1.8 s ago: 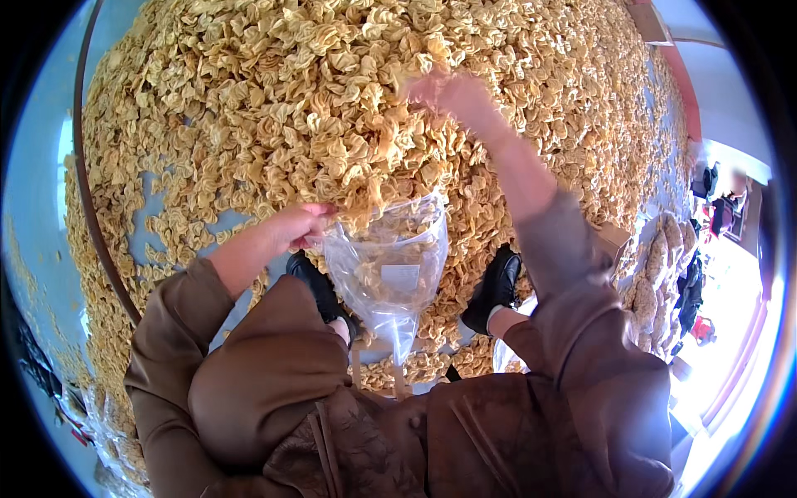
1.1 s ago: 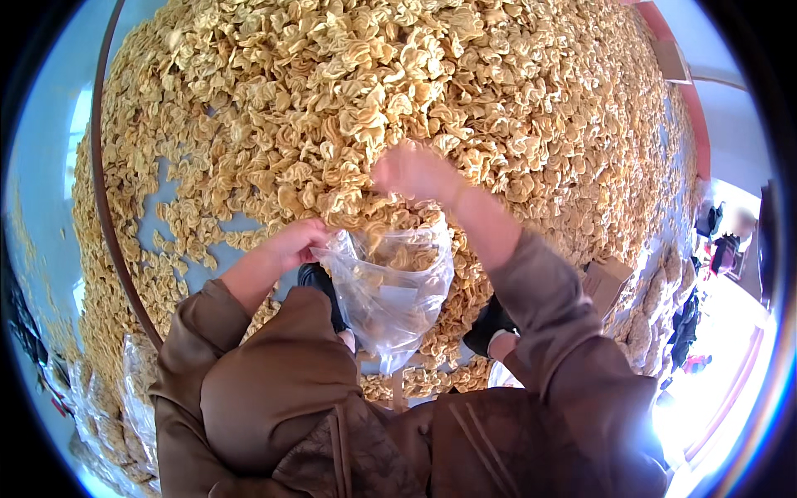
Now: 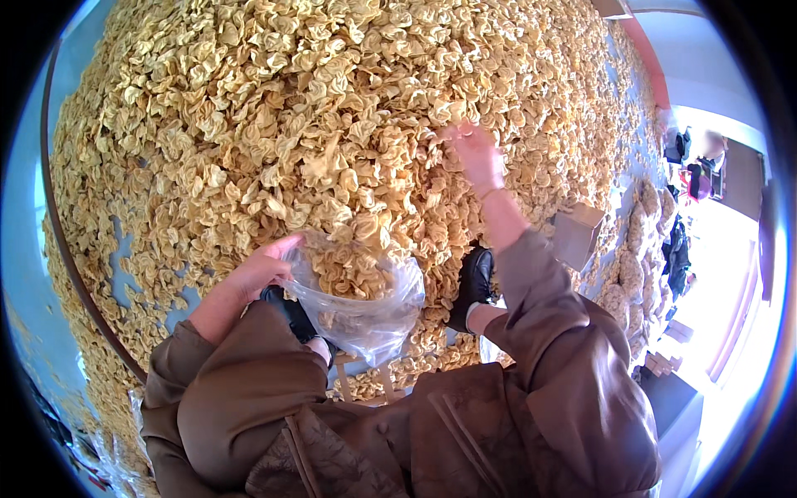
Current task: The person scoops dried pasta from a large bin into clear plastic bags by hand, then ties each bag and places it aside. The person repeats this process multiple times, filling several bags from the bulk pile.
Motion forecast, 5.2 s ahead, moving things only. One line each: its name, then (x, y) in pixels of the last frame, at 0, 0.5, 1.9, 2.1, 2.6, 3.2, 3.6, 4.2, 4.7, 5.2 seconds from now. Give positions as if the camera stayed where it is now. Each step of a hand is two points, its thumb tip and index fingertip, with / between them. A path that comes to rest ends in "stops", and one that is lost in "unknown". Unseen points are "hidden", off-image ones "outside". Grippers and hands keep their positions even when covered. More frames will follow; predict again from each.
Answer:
clear plastic bag with white label: (361, 299) (355, 302) (356, 304) (341, 297) (344, 312) (315, 289) (337, 319) (364, 316) (365, 303) (369, 303)
left hand: (289, 275)/(303, 236) (276, 253)/(289, 229) (275, 279)/(291, 238) (254, 267)/(272, 228) (254, 253)/(263, 222) (226, 269)/(239, 242) (249, 282)/(256, 248) (303, 308)/(324, 262) (284, 284)/(296, 251) (283, 281)/(294, 247)
right hand: (438, 143)/(453, 130) (315, 191)/(319, 160) (335, 236)/(328, 229) (333, 83)/(360, 56) (261, 272)/(257, 238) (193, 190)/(192, 148) (286, 304)/(266, 274) (374, 336)/(365, 331) (463, 168)/(489, 176) (429, 166)/(438, 160)

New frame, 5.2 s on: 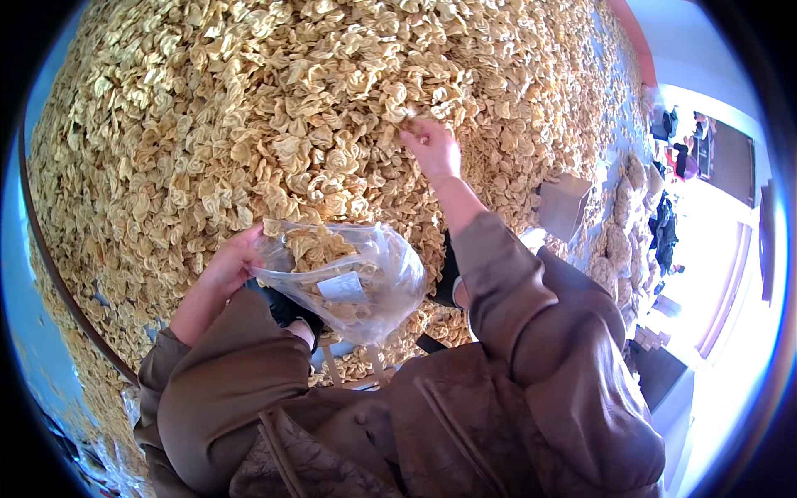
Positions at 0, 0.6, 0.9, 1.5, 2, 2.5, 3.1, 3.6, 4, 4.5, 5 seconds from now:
clear plastic bag with white label: (349, 279) (349, 282) (350, 279) (347, 285) (354, 290) (334, 284) (337, 285) (320, 282) (305, 265) (320, 255) (334, 290)
left hand: (258, 262)/(269, 225) (259, 257)/(266, 222) (254, 258)/(264, 222) (246, 243)/(256, 223) (285, 285)/(304, 245) (246, 242)/(253, 210) (252, 275)/(260, 229) (225, 246)/(229, 216) (223, 280)/(229, 239) (226, 281)/(226, 259) (232, 279)/(235, 251)
right hand: (406, 134)/(416, 128) (408, 137)/(411, 134) (583, 178)/(576, 176) (281, 160)/(286, 124) (333, 328)/(321, 316) (263, 182)/(289, 145) (307, 271)/(311, 267) (242, 263)/(232, 233) (194, 200)/(203, 171) (268, 300)/(252, 287) (242, 258)/(224, 235)

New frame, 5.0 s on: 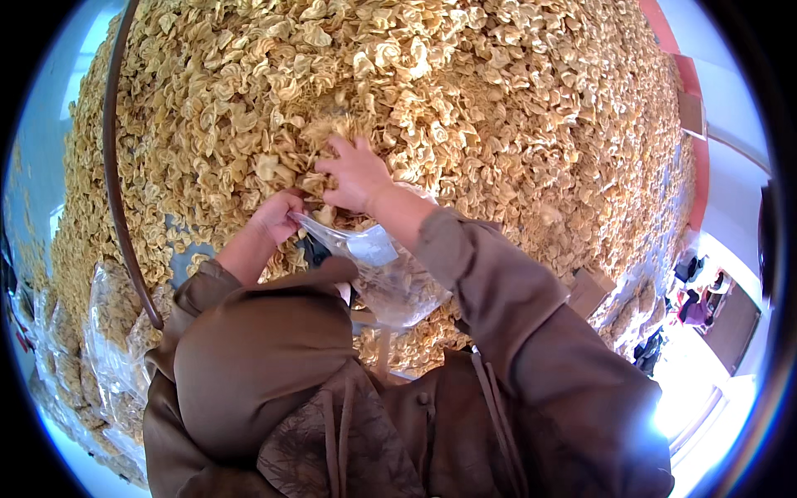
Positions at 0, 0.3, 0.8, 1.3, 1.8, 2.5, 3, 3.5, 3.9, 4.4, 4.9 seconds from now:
clear plastic bag with white label: (392, 271) (410, 260) (455, 308) (442, 322) (446, 324) (449, 301) (477, 276) (500, 496) outside (231, 429) (217, 426)
left hand: (301, 212)/(315, 189) (353, 267)/(394, 211) (417, 404)/(496, 377) (388, 400)/(448, 372) (393, 397)/(449, 369) (410, 384)/(423, 369) (412, 367)/(405, 331) outside outside (204, 462)/(203, 455) (178, 445)/(169, 454)
right hand: (332, 198)/(324, 168) (388, 315)/(378, 280) (503, 389)/(502, 380) (511, 393)/(511, 388) (421, 359)/(407, 345) (528, 363)/(529, 356) (547, 355)/(553, 351) unknown

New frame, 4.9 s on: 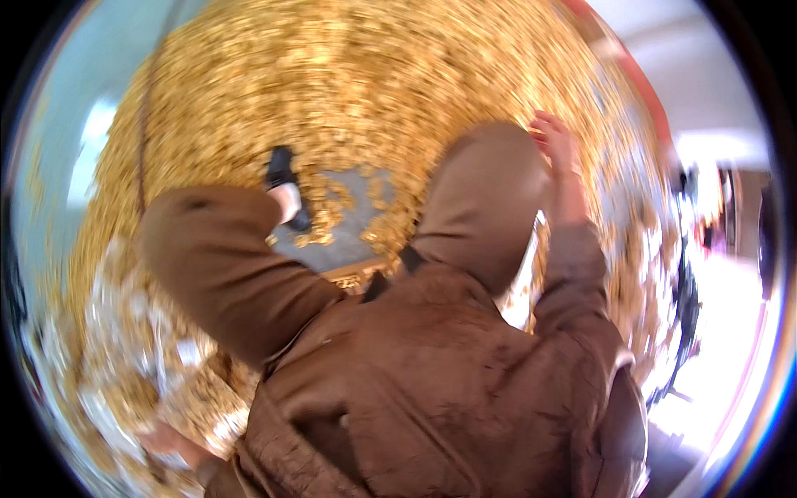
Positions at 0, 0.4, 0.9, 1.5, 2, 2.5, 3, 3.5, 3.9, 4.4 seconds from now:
clear plastic bag: hidden (517, 249) (517, 249) (508, 244) (429, 47) (346, 63) (311, 109) (321, 87) (347, 84) (270, 107)
left hand: (151, 412)/(139, 422) (109, 182)/(107, 161) (219, 95)/(226, 82) (257, 84)/(261, 76) (386, 11)/(406, 41) (349, 49)/(330, 55) (359, 73)/(364, 71) (325, 70)/(333, 79) (328, 72)/(333, 71) (277, 90)/(292, 84)
right hand: (546, 128)/(540, 122) (466, 257)/(474, 267) (498, 267)/(504, 272) (526, 227)/(532, 222) (396, 108)/(373, 122) (372, 34)/(357, 17) (391, 58)/(394, 57) (400, 46)/(403, 38) (372, 68)/(379, 72) (379, 82)/(384, 86)

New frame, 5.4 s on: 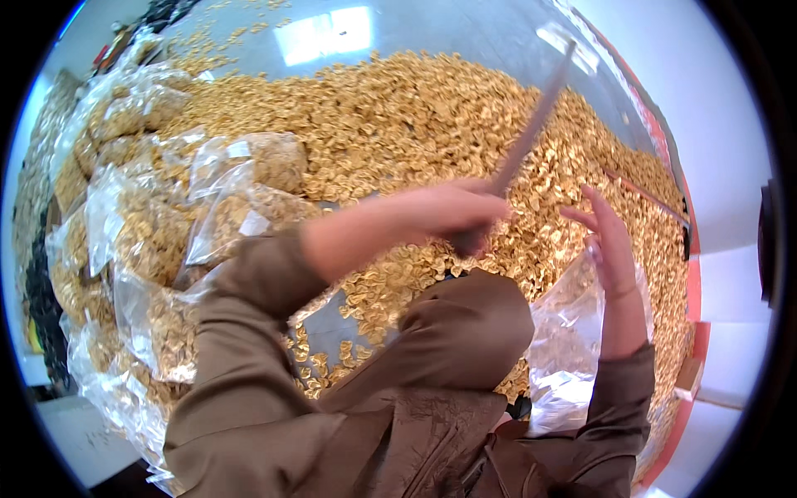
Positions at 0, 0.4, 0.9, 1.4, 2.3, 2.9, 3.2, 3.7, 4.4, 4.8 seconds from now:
clear plastic bag: (570, 342) outside outside outside (573, 410) outside outside outside outside outside
wooden-handled rake with white head: (523, 147) (666, 250) (643, 301) (654, 311) (411, 157) (599, 278) (588, 378) (614, 337) (629, 371) (616, 431)
left hand: (510, 214)/(498, 218) (613, 210)/(602, 221) (618, 254)/(635, 212) (647, 207)/(642, 214) (241, 92)/(235, 82) (577, 271)/(591, 267) (613, 485)/(613, 485) (622, 318)/(624, 317) (621, 377)/(626, 374) outside
right hand: (587, 203)/(579, 198) (667, 423)/(664, 382) unknown

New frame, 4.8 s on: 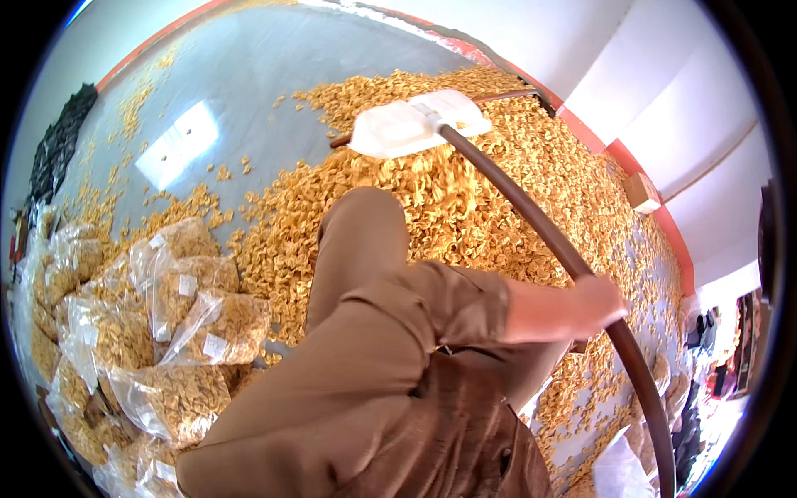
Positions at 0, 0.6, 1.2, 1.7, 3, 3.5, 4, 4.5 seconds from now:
clear plastic bag: (623, 467) (592, 406) (588, 497) (601, 283) (422, 265) (432, 276) (423, 276) (415, 303)
wooden-handled rake with white head: (554, 239) (525, 191) (495, 284) (476, 151) (446, 170) stops
left hand: (601, 309)/(605, 309) (457, 152)/(458, 150) (522, 323)/(528, 316) (407, 158)/(404, 137) (426, 246)/(429, 254) (418, 258)/(419, 278) (404, 276)/(413, 276) (389, 289)/(399, 287)
right hand: (690, 429)/(691, 421) (672, 383)/(667, 374) (679, 438)/(679, 434) (612, 226)/(608, 233) (425, 210)/(430, 214) (432, 213)/(436, 222) (422, 219)/(426, 226) (422, 319)/(423, 316)

